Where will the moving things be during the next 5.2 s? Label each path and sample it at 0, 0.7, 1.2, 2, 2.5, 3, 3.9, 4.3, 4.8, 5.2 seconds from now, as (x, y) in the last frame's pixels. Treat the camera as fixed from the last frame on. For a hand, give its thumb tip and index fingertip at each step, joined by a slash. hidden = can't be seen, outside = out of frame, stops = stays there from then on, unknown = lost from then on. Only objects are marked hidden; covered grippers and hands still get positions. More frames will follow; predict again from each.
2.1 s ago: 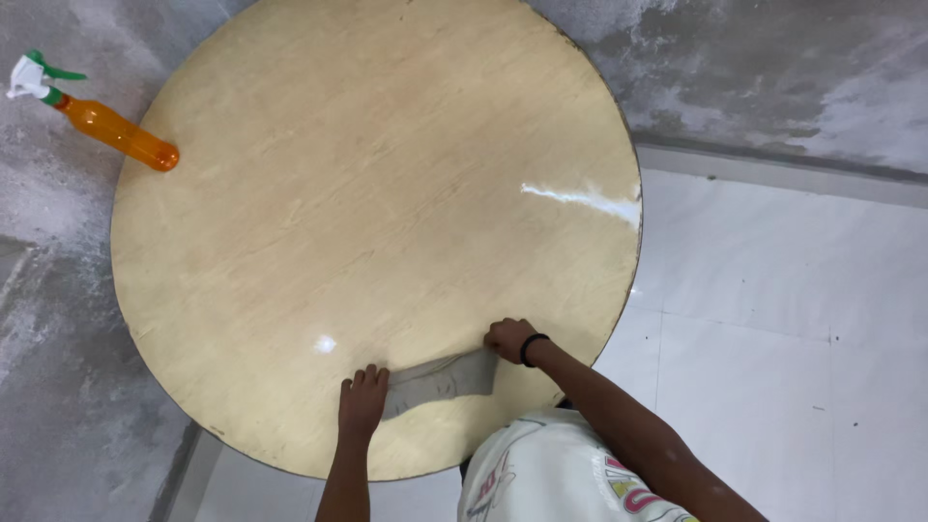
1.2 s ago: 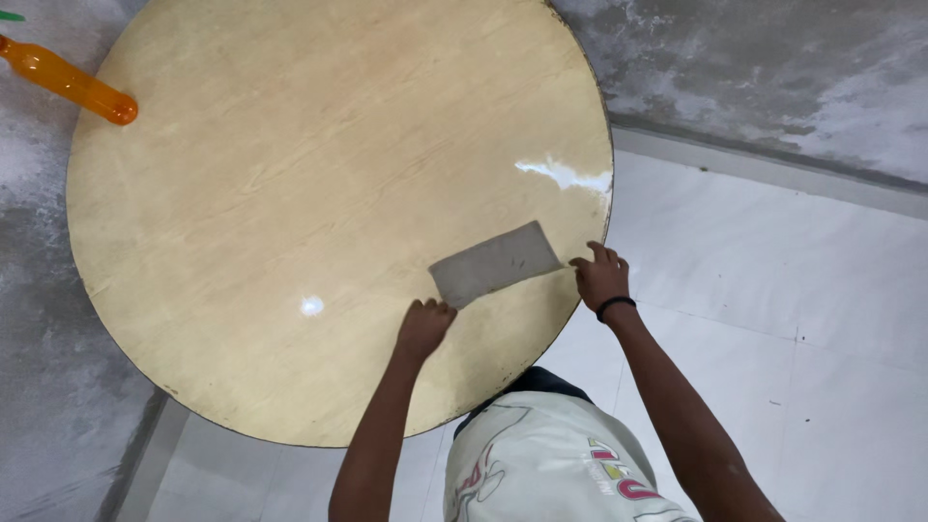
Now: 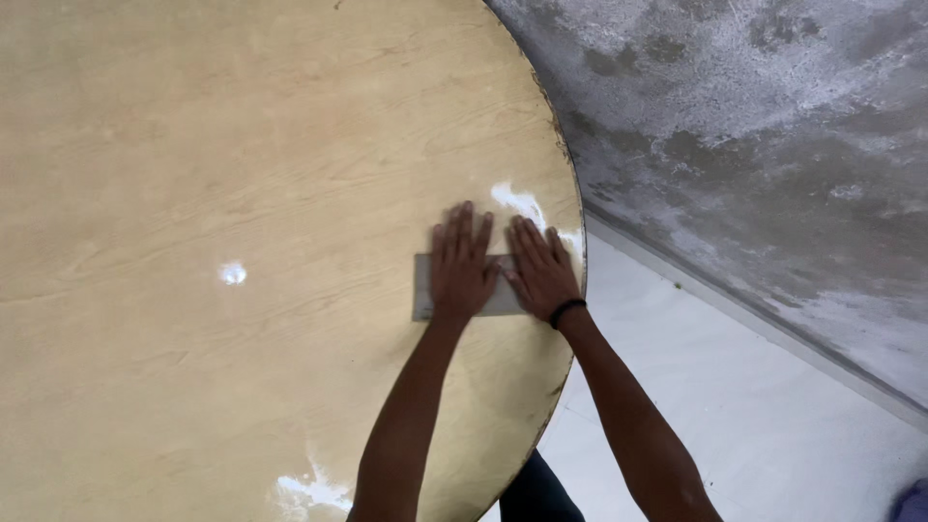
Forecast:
gray cloth: (493, 286) (446, 350) (391, 237) (465, 319) (410, 213) (493, 153) (472, 106) (470, 118) (316, 96) (407, 106)
left hand: (500, 259)/(485, 215) (443, 332)/(424, 296) (383, 212)/(359, 179) (468, 302)/(443, 269) (406, 196)/(367, 174) (511, 132)/(479, 94) (475, 91)/(438, 55) (484, 105)/(460, 50) (297, 85)/(243, 69) (405, 82)/(355, 60)
right hand: (507, 271)/(513, 229) (446, 334)/(435, 297) (390, 216)/(379, 178) (467, 303)/(458, 263) (404, 197)/(380, 163) (505, 146)/(491, 112) (479, 90)/(474, 49) (485, 108)/(495, 70) (312, 78)/(283, 36) (416, 95)/(387, 69)

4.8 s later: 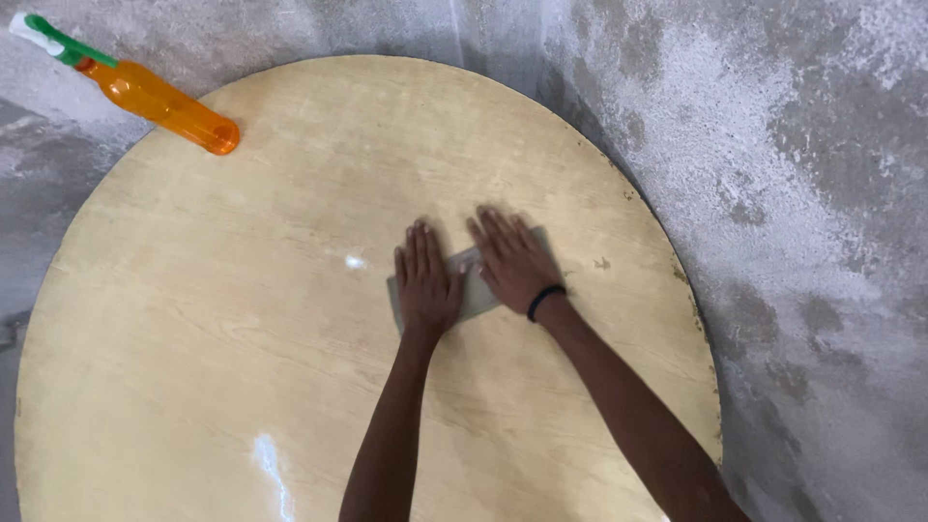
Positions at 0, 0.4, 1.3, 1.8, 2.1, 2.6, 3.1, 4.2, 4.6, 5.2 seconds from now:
gray cloth: (470, 281) (547, 348) (520, 322) (564, 240) (450, 250) (554, 355) (486, 364) (576, 515) (519, 375) outside
left hand: (460, 263)/(424, 227) (561, 323)/(527, 274) (532, 311)/(505, 267) (590, 228)/(571, 172) (446, 229)/(407, 189) (558, 335)/(546, 290) (477, 341)/(447, 307) (590, 500)/(577, 447) (513, 352)/(482, 314) outside
right hand: (477, 265)/(475, 219) (565, 340)/(551, 300) (522, 299)/(510, 245) (574, 208)/(586, 163) (456, 235)/(460, 192) (562, 339)/(577, 290) (494, 354)/(491, 307) (590, 505)/(602, 453) (533, 363)/(555, 322) outside

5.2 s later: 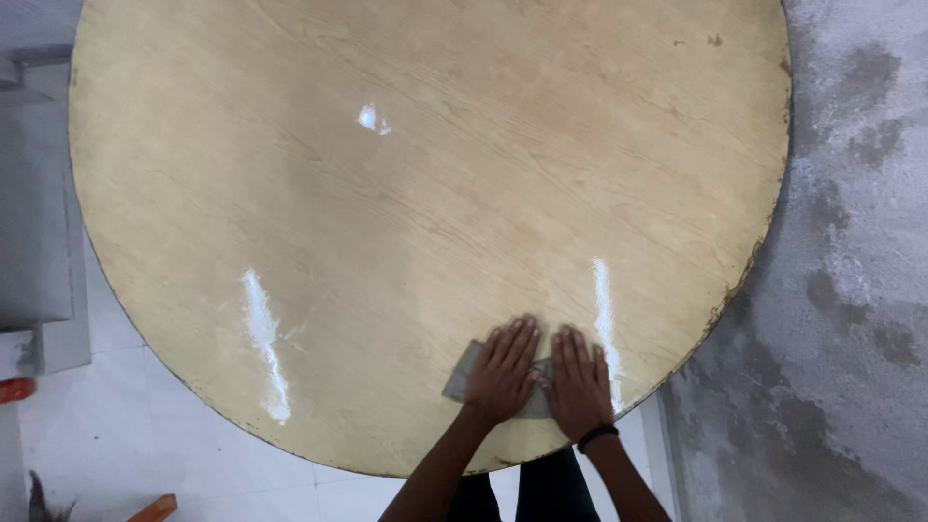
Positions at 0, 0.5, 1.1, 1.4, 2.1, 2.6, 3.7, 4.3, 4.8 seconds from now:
gray cloth: (528, 386) (532, 243) (503, 410) (499, 273) (446, 432) (429, 260) (383, 296) (325, 416) (390, 310)
left hand: (537, 370)/(533, 328) (534, 214)/(509, 172) (512, 395)/(502, 344) (509, 260)/(485, 201) (453, 428)/(446, 376) (439, 240)/(409, 194) (399, 283)/(377, 219) (339, 402)/(325, 352) (395, 288)/(395, 227)
right hand: (541, 376)/(559, 334) (552, 224)/(583, 189) (526, 406)/(546, 363) (520, 261)/(555, 227) (462, 428)/(481, 387) (443, 245)/(471, 211) (405, 296)/(445, 272) (345, 423)/(367, 386) (422, 321)/(471, 313)

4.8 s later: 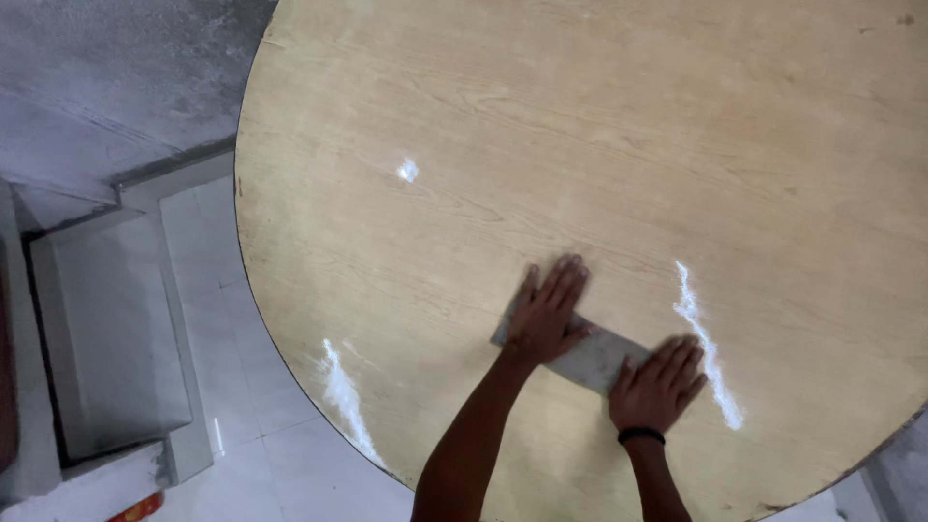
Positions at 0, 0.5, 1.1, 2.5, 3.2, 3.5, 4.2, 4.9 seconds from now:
gray cloth: (593, 355) (460, 424) (583, 318) (472, 261) (472, 389) (496, 239) (377, 332) (371, 109)
left hand: (594, 331)/(580, 271) (459, 426)/(421, 377) (588, 307)/(594, 241) (466, 239)/(457, 182) (465, 386)/(499, 358) (493, 224)/(512, 174) (376, 317)/(398, 282) (387, 94)/(393, 38)
right hand: (629, 359)/(679, 340) (478, 416)/(498, 374) (629, 327)/(681, 313) (512, 264)/(554, 240) (509, 396)/(555, 385) (539, 247)/(585, 235) (405, 346)/(441, 322) (403, 109)/(443, 86)

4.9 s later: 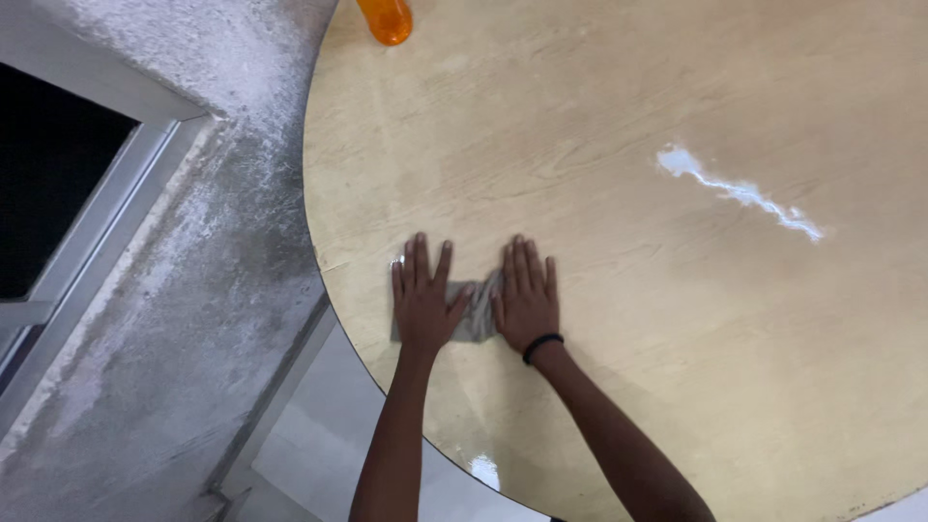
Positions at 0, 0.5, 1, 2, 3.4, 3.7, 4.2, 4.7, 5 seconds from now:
gray cloth: (470, 309) (543, 431) (498, 303) (437, 253) (457, 262) (449, 257) (456, 246) (454, 249) (453, 265)
orange spray bottle: (381, 12) (381, 12) (381, 12) (381, 12) (408, 350) (421, 351) (419, 359) (412, 353) (515, 297)
left hand: (472, 286)/(446, 242) (549, 407)/(546, 356) (510, 279)/(506, 221) (456, 234)/(447, 170) (440, 257)/(448, 194) (423, 263)/(440, 203) (434, 256)/(448, 194) (433, 260)/(448, 197) (428, 244)/(440, 205)
right hand: (492, 287)/(511, 244) (576, 429)/(606, 392) (532, 307)/(571, 280) outside (433, 283)/(447, 263) (450, 260)/(467, 257) (451, 269)/(455, 272) (442, 252)/(442, 274) (589, 247)/(594, 246)

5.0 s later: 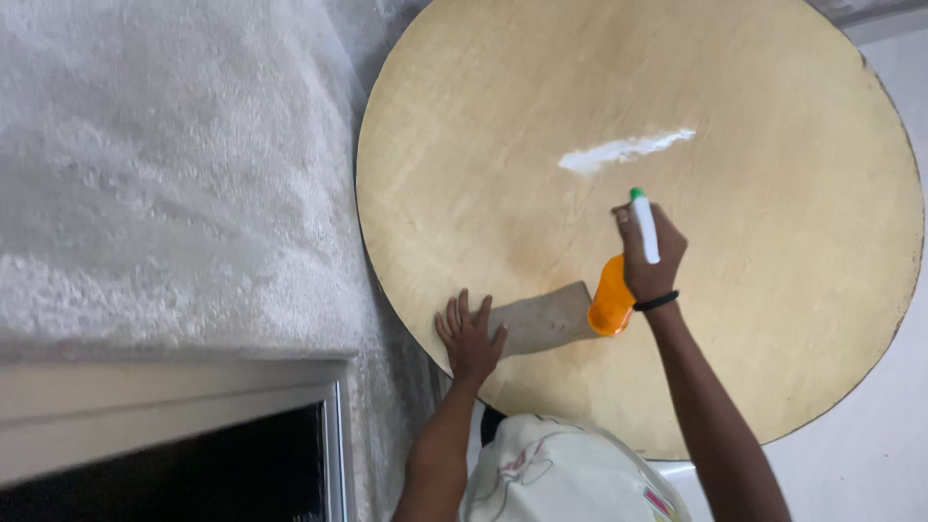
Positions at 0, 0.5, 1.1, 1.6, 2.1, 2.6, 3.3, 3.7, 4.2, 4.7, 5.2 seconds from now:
gray cloth: (532, 323) (535, 320) (532, 319) (536, 323) (471, 238) (505, 248) (470, 254) (470, 187) (483, 241) (453, 166) (498, 220)
orange spray bottle: (622, 276) (630, 179) (619, 163) stops
left hand: (503, 328)/(487, 297) (503, 325)/(485, 294) (502, 324)/(485, 294) (524, 320)/(503, 286) (463, 240)/(432, 219) (501, 248)/(478, 214) (470, 255)/(447, 225) (463, 179)/(429, 157) (483, 244)/(461, 212) (450, 164)/(415, 140) (499, 222)/(470, 191)
right hand: (622, 216)/(620, 215) (625, 154)/(677, 129) (604, 281)/(638, 249) (540, 301)/(582, 284) (467, 223)/(493, 192) (507, 230)/(539, 205) (470, 241)/(488, 207) (472, 170)/(500, 142) (482, 230)/(498, 197) (453, 152)/(476, 121) (503, 212)/(524, 180)

